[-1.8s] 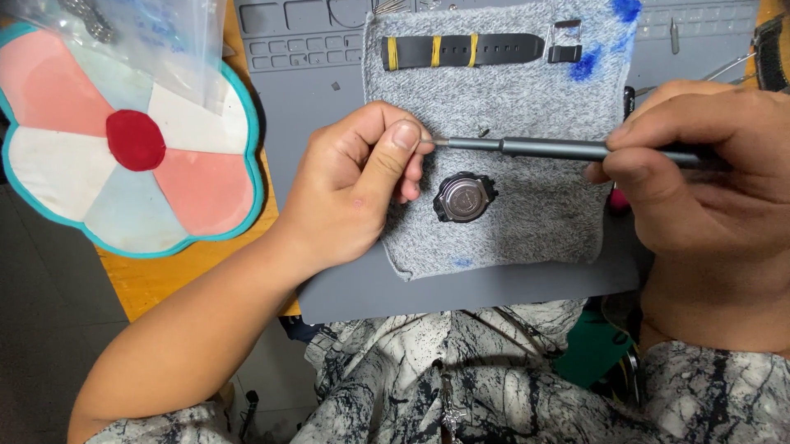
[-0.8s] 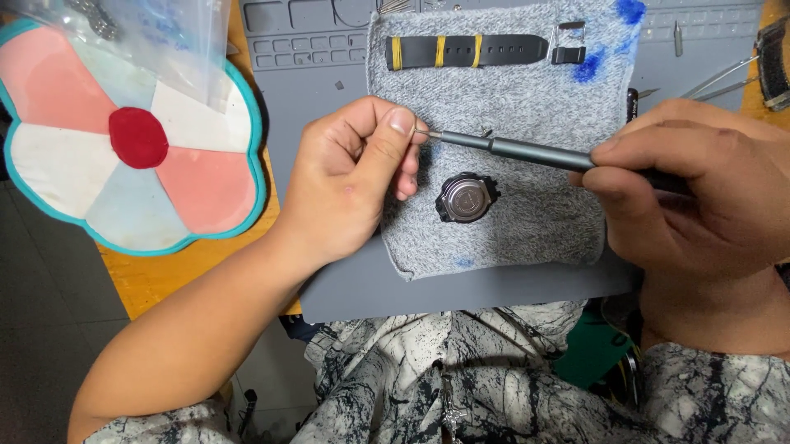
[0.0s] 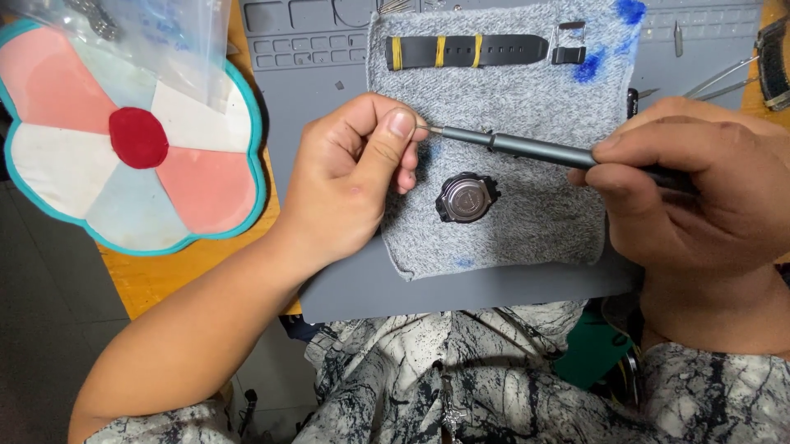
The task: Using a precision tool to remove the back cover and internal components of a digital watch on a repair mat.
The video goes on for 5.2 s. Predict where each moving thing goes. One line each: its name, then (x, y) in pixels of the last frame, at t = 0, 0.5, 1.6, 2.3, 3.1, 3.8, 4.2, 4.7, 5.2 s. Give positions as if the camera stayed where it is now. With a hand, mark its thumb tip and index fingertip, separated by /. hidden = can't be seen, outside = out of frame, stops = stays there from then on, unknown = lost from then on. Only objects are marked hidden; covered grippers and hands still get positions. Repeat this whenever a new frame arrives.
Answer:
gray precision screwdriver: (565, 155) (588, 136) (657, 134) (738, 111) (685, 195) (606, 214) (603, 213) (599, 214) (592, 209)
black digital watch case: (468, 197) (468, 197) (475, 199) (481, 179) (465, 176) (473, 168) (472, 165) (471, 165) (466, 168)
tiny watch screw: (422, 126) (429, 135) (511, 133) (543, 101) (532, 161) (499, 177) (495, 177) stops
left hand: (406, 116)/(421, 141) (411, 125)/(422, 146) (439, 234)/(457, 202) (472, 231)/(500, 136) (455, 215)/(466, 166) (458, 187)/(462, 170) (454, 184)/(461, 167) (454, 181)/(462, 164) (446, 186)/(457, 168)
right hand: (593, 171)/(601, 149) (624, 143)/(637, 108) outside/(758, 113) outside/(779, 78) (694, 220)/(684, 177) (614, 252)/(595, 227) (604, 244)/(597, 229) (602, 252)/(587, 235) (595, 244)/(581, 201)

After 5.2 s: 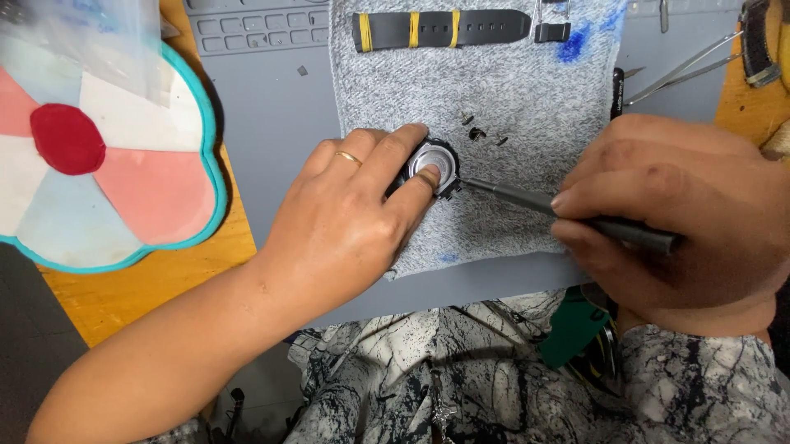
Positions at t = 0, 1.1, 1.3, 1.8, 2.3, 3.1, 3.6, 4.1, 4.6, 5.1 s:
gray precision screwdriver: (565, 210) (528, 233) (528, 231) (539, 245) (539, 223) (518, 233) (522, 241) (512, 243) (521, 239) (520, 238)
black digital watch case: (432, 166) (424, 183) (425, 182) (427, 184) (428, 183) (423, 180) stops
left hand: (411, 187)/(423, 167) (421, 209)/(418, 185) (424, 208)/(420, 184) (423, 211)/(424, 190) (420, 209)/(422, 189) (422, 208)/(419, 184) stops
right hand: (569, 247)/(553, 202) (490, 232)/(586, 234) (501, 240)/(581, 221) (522, 247)/(558, 230) (527, 232)/(576, 206) (501, 238)/(561, 230) (512, 245)/(574, 240) (485, 239)/(562, 257) (505, 251)/(579, 231) (512, 249)/(575, 238)

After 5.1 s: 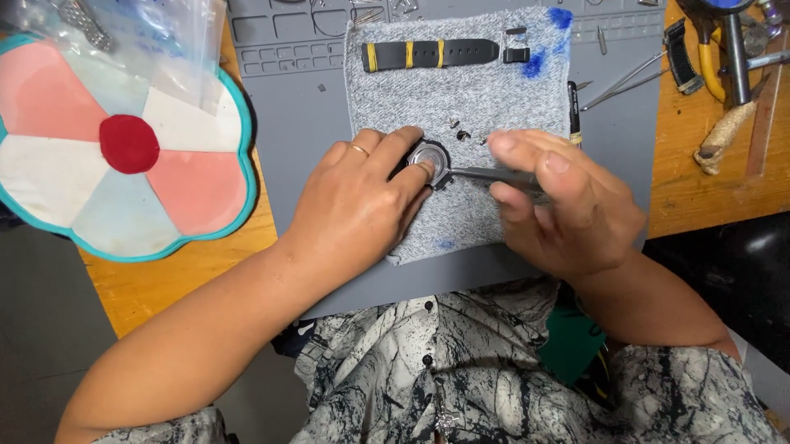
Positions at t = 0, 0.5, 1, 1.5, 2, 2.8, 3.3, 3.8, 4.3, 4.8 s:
gray precision screwdriver: (506, 178) (505, 174) (502, 176) (501, 176) (508, 177) (507, 178) hidden hidden hidden (689, 238)
left hand: (425, 183)/(423, 167) (424, 184)/(423, 166) (424, 183)/(426, 165) (423, 184)/(427, 163) (426, 183)/(427, 165) (430, 188)/(429, 168) (432, 189)/(436, 155) (404, 191)/(424, 125) (436, 187)/(419, 126) (433, 196)/(429, 156)
right hand: (502, 194)/(541, 163) (493, 186)/(543, 158) (474, 187)/(544, 171) (478, 186)/(538, 179) (469, 186)/(558, 182) (465, 188)/(553, 184) outside (637, 411)/(596, 420) (602, 334)/(570, 339) (669, 244)/(654, 226)

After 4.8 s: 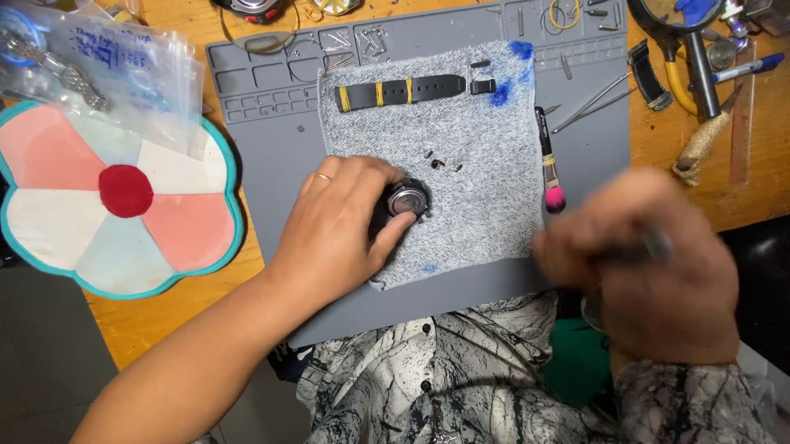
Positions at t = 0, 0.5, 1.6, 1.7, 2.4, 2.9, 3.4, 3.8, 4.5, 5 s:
gray precision screwdriver: (623, 253) (563, 118) (584, 110) stops
metal tweezers: (592, 104) (592, 104) (592, 104) (592, 104) (598, 95) (557, 126) (493, 162) (492, 164) (501, 166) (506, 149)
small dark watch button piece: (459, 166) (459, 166) (459, 166) (459, 166) (459, 166) (459, 166) (459, 166) (458, 168) (456, 167) (475, 162)
left hand: (406, 218)/(399, 180) (399, 203)/(402, 176) (392, 210)/(401, 190) (402, 212)/(404, 188) (416, 203)/(403, 165) (407, 196)/(402, 167) (410, 200)/(405, 178) (410, 202)/(408, 182) (404, 186)/(403, 165) (465, 177)/(460, 162)
right hand: (601, 260)/(585, 244) (560, 125)/(541, 97) (577, 92)/(564, 91) (583, 111)/(580, 109) (622, 90)/(610, 90) (535, 143)/(535, 121) (485, 174)/(468, 157) (478, 175)/(465, 159) (481, 180)/(478, 162) (504, 160)/(498, 149)

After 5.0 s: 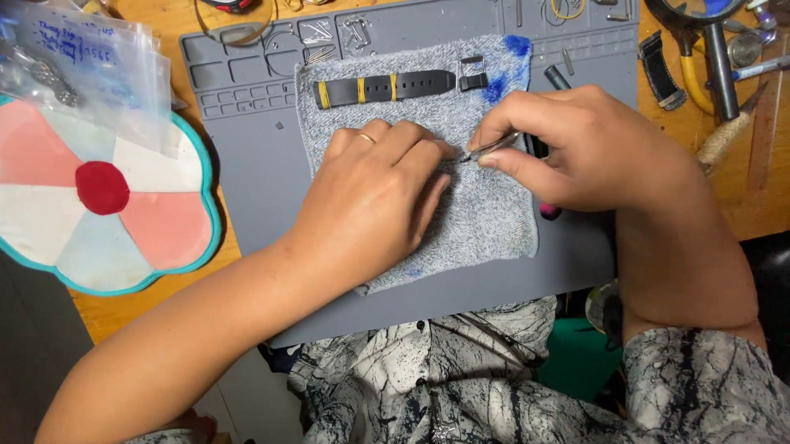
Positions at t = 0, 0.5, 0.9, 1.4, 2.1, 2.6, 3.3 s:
metal tweezers: (494, 147) (539, 107) (607, 91) (607, 163) stops
left hand: (446, 177)/(441, 160) (446, 160)/(455, 160) (448, 157)/(445, 170) (508, 256)/(499, 263) (514, 248)/(517, 243) (512, 243)/(523, 241) (515, 244)/(514, 231)
right hand: (491, 158)/(486, 146) (531, 135)/(526, 115) (613, 120)/(615, 87) (576, 233)/(589, 222) (537, 243)/(547, 222) (522, 245)/(533, 208) (521, 244)/(533, 223)

